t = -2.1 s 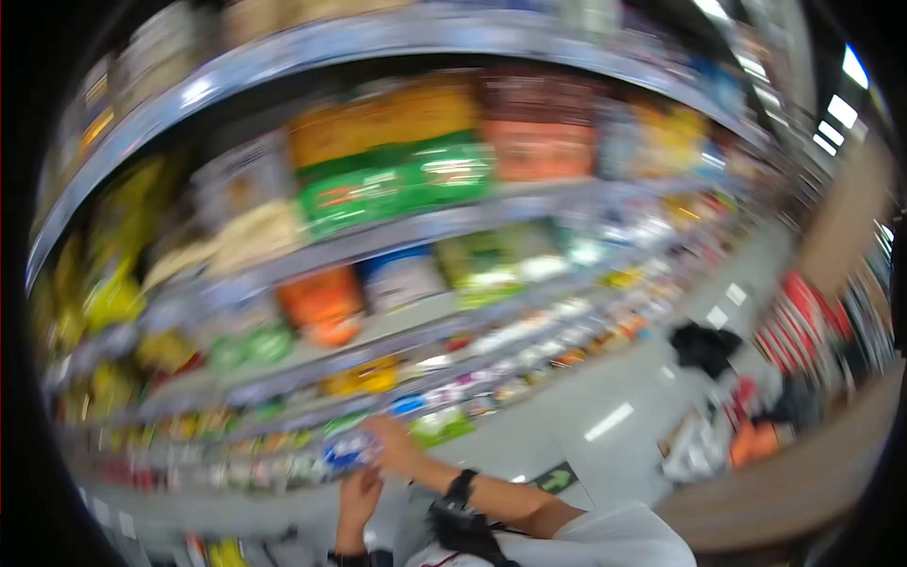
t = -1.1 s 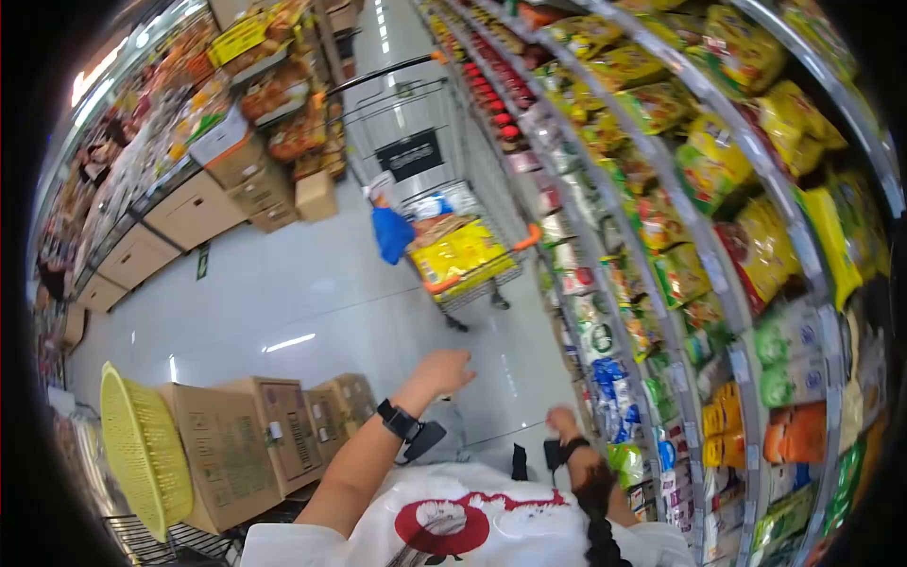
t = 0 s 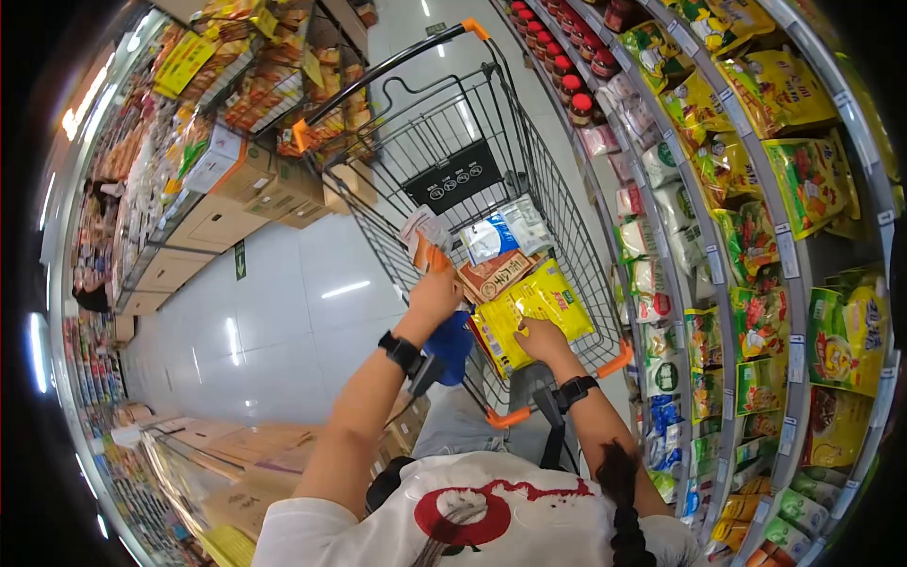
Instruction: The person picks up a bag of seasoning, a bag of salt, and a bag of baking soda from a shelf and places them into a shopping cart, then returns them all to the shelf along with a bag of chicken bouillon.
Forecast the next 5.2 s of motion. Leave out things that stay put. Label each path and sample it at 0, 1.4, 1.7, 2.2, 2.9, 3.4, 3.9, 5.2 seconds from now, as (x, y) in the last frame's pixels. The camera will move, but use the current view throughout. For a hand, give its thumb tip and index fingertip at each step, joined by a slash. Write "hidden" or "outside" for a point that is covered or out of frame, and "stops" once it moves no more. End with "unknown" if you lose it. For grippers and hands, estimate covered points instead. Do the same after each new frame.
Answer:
orange salt pouch: (431, 258) (511, 254) (586, 294) (546, 349) (547, 335) (549, 327) (543, 349) (543, 349)
orange salt pouch with white back: (422, 228) (422, 228) (422, 228) (422, 228) (430, 231) (466, 243) (545, 340) outside
left hand: (459, 288)/(452, 280) (470, 264)/(463, 266) (487, 330)/(481, 326) (465, 309)/(464, 300) (412, 234)/(411, 233) (467, 242)/(463, 246) (533, 363)/(531, 372) outside
right hand: (517, 338)/(525, 331) (525, 284)/(499, 275) (592, 315)/(599, 287) (543, 347)/(558, 339) (514, 342)/(533, 346) (502, 337)/(520, 335) (541, 352)/(589, 359) outside

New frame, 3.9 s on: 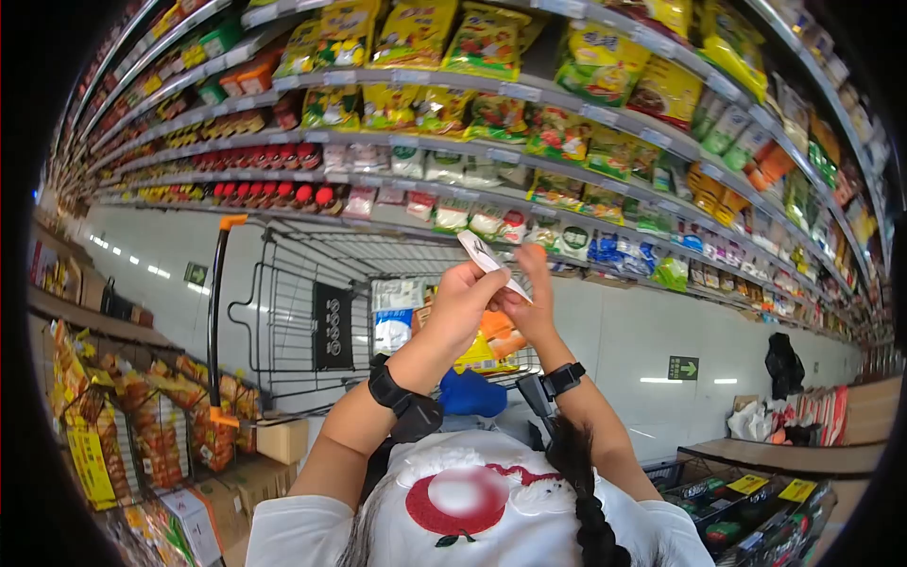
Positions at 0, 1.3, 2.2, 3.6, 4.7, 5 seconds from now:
orange salt pouch with white back: (492, 265) (758, 334) (718, 259) (784, 219) (788, 187) (782, 182)
left hand: (503, 275)/(509, 280) (756, 356)/(760, 348) (734, 324)/(732, 291) (789, 231)/(788, 223) (772, 181)/(764, 152) (770, 179)/(761, 154)
right hand: (502, 293)/(520, 256) (772, 377)/(773, 358) (753, 297)/(752, 278) (787, 231)/(777, 221) (794, 195)/(788, 186) (788, 188)/(782, 178)

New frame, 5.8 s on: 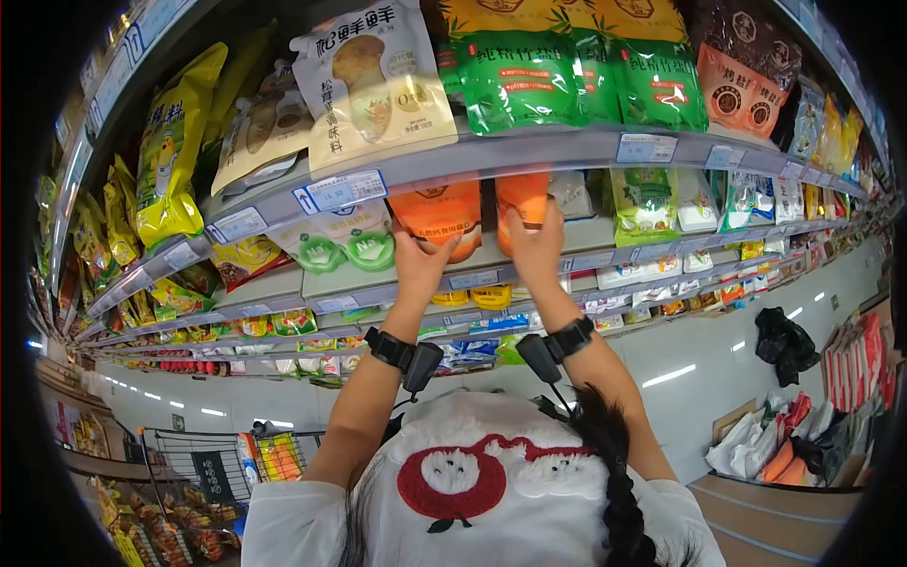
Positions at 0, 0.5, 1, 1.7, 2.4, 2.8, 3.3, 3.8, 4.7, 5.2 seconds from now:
orange salt pouch: (290, 466) (290, 466) (290, 466) (290, 466) (290, 466) (290, 466) (282, 470) (314, 464) (293, 466) (237, 481)
orange salt pouch with white back: (523, 206) (499, 198) hidden hidden hidden hidden hidden hidden hidden hidden
white and green salt pouch: (246, 446) (246, 446) (246, 446) (246, 446) (246, 446) (246, 446) (246, 446) (246, 446) (235, 447) (223, 478)
left hand: (456, 237)/(416, 212) (453, 241)/(412, 210) (448, 244)/(415, 218) (450, 274)/(415, 245) (387, 539)/(387, 540) (317, 534)/(326, 534) (234, 496)/(240, 494) (260, 477)/(264, 479) (239, 448)/(239, 453) (208, 480)/(210, 483)
right hand: (512, 211)/(526, 194) (491, 211)/(500, 200) (487, 182)/(491, 174) (500, 264)/(497, 243) (442, 478)/(447, 473) (289, 508)/(287, 507) (246, 483)/(249, 485) (280, 467)/(291, 468) (273, 475)/(277, 474) (218, 460)/(226, 468)

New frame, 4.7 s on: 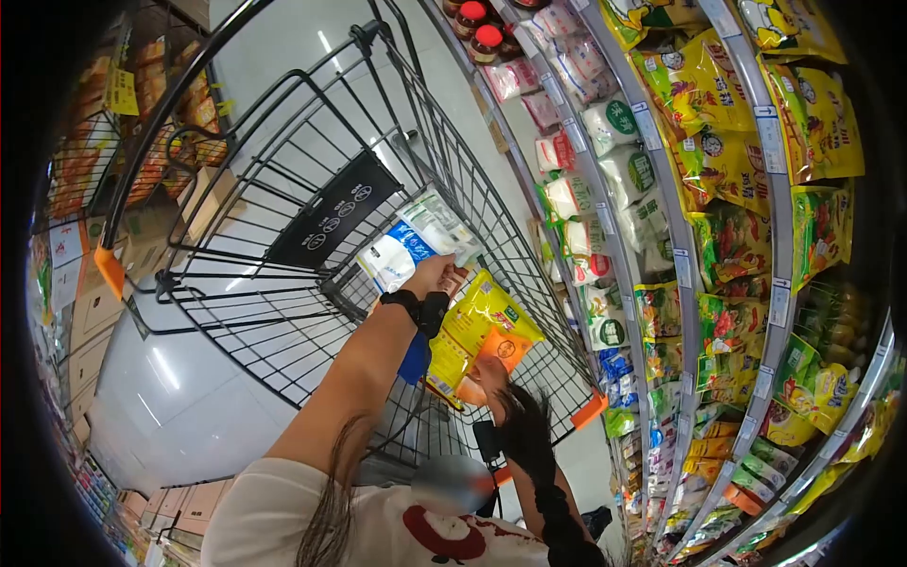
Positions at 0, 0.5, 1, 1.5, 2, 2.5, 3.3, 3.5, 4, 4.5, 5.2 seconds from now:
orange salt pouch: (495, 360) (510, 427) (510, 427) (510, 427) (510, 427) (510, 427) (510, 427) (510, 427) hidden hidden hidden
white and green salt pouch: (444, 230) (495, 410) (554, 490) (539, 487) (560, 520) (621, 515) (570, 515) (610, 563) outside outside (721, 546)
blue cloth: (415, 359) (415, 359) (423, 384) (505, 435) (521, 535) (578, 507) (552, 467) (569, 471) stops
left hand: (458, 255)/(456, 267) (494, 425)/(489, 431) (423, 366)/(418, 358) (494, 446)/(488, 437) (517, 562)/(540, 536) (526, 552)/(555, 544) (546, 501)/(559, 484) outside outside outside (707, 553)/(716, 542)
right hand: (474, 359)/(474, 358) (531, 385)/(498, 374) (578, 480)/(555, 473) (582, 466)/(560, 454) (601, 518)/(579, 516) (653, 517)/(638, 512) (591, 520)/(590, 509) outside/(625, 562) outside outside (717, 558)/(723, 552)

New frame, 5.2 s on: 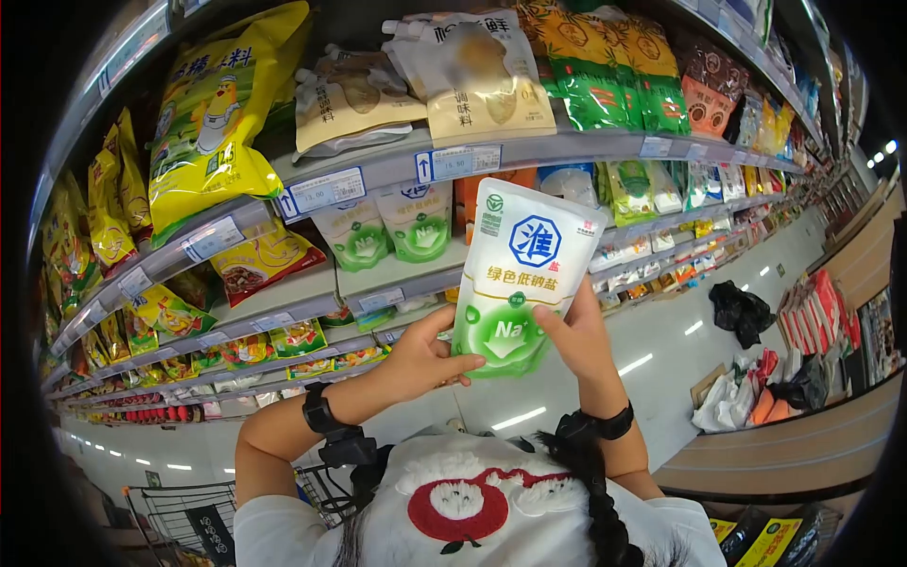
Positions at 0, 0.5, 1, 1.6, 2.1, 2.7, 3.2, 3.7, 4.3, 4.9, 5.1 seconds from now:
white and green salt pouch: (524, 278) (543, 271) (563, 270) (576, 247) (579, 242) (521, 248) (469, 304) (419, 285) (387, 294) (354, 318) (355, 319)
left hand: (481, 362)/(482, 318) (521, 359)/(507, 318) (520, 369)/(506, 335) outside outside (450, 366)/(437, 334) (460, 378)/(446, 352) (422, 349)/(420, 325) (375, 329)/(381, 315) (330, 333)/(395, 279) (332, 337)/(397, 279)
right hand: (538, 302)/(545, 265) (546, 296)/(541, 268) (560, 314)/(544, 278) (578, 299)/(562, 251) (578, 291)/(561, 250) (531, 290)/(516, 248) (479, 303)/(470, 291) (431, 325)/(438, 284) (425, 301)/(417, 304) (393, 409)/(382, 385) (393, 405)/(386, 386)

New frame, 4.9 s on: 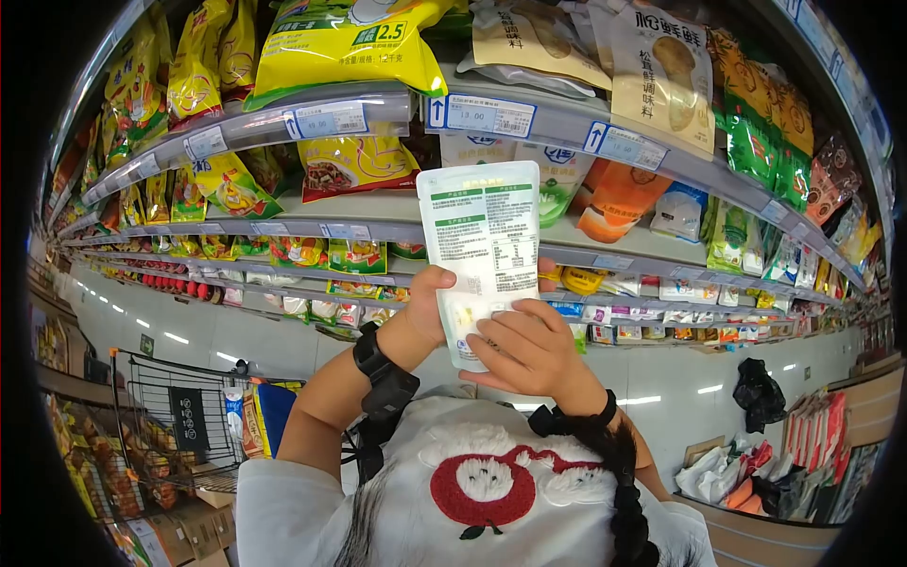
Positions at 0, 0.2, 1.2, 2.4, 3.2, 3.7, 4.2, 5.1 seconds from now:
white and green salt pouch: (485, 262) (487, 264) (472, 266) (478, 178) stops
blue cloth: (278, 412) (278, 412) (278, 412) (278, 412) (278, 412) (278, 412) (278, 412) (236, 472)
left hand: (453, 269)/(529, 236) (456, 274)/(532, 237) (457, 272)/(511, 242) (462, 212)/(452, 175) (458, 224)/(434, 181) (446, 416)/(436, 403) (446, 537)/(436, 541) (265, 505)/(267, 501)
right hand: (475, 371)/(480, 344) (478, 368)/(485, 346) (469, 380)/(475, 285) (503, 203)/(511, 194) (490, 235)/(508, 208) (494, 366)/(494, 354) (494, 461)/(497, 463) (261, 493)/(257, 490)

